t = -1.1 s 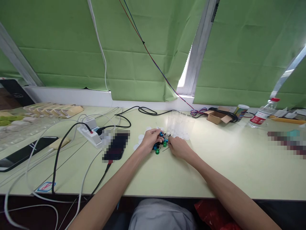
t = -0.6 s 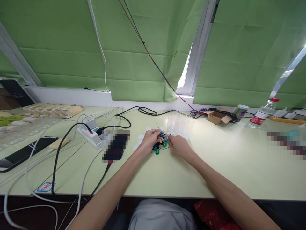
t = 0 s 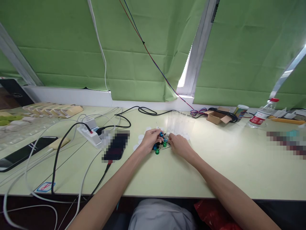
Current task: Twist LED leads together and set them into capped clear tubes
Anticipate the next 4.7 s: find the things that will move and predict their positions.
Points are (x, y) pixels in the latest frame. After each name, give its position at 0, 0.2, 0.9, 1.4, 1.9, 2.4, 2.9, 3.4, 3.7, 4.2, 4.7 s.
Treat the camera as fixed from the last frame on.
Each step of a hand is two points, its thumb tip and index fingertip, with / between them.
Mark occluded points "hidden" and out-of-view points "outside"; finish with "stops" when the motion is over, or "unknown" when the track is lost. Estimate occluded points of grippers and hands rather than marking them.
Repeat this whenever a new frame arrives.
thin metal wire lead: hidden (169, 139) (171, 130) (169, 132) (171, 130) (168, 131) (167, 131) (166, 132) stops
right hand: (170, 140)/(171, 142) (170, 139)/(171, 141) (173, 129)/(174, 134) (172, 130)/(171, 134) (173, 129)/(174, 134) (171, 132)/(169, 133) (170, 132)/(169, 134) (169, 134)/(166, 136) stops

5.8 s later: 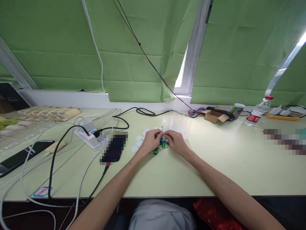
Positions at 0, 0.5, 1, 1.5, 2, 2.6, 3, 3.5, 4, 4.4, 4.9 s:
right hand: (167, 135)/(163, 137) (166, 136)/(164, 136) (166, 136)/(164, 135) (166, 135)/(166, 136) (165, 135)/(166, 131) (168, 133)/(166, 129) (169, 133)/(164, 132) (169, 134)/(163, 134) (167, 134)/(164, 135) (166, 133)/(167, 135) (166, 131)/(168, 134)

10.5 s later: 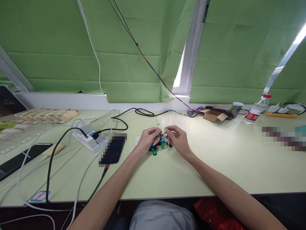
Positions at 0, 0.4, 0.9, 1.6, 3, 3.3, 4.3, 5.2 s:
left hand: (162, 129)/(162, 134) (163, 130)/(162, 136) (163, 131)/(162, 136) (163, 130)/(161, 135) (161, 128)/(162, 133) (160, 127)/(163, 132) (165, 132)/(166, 131) (164, 132)/(163, 128)

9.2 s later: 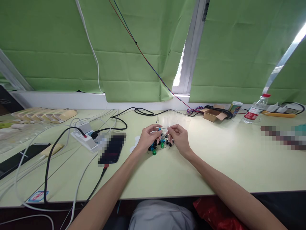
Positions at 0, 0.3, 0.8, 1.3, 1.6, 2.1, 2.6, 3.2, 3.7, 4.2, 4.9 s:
right hand: (168, 127)/(170, 131) (169, 127)/(171, 133) (168, 128)/(171, 135) (167, 128)/(170, 135) (168, 127)/(171, 134) (164, 137)/(166, 141) (164, 142)/(165, 144) (161, 143)/(161, 144) (159, 148)/(154, 147) (158, 148)/(155, 149) (159, 146)/(158, 148)

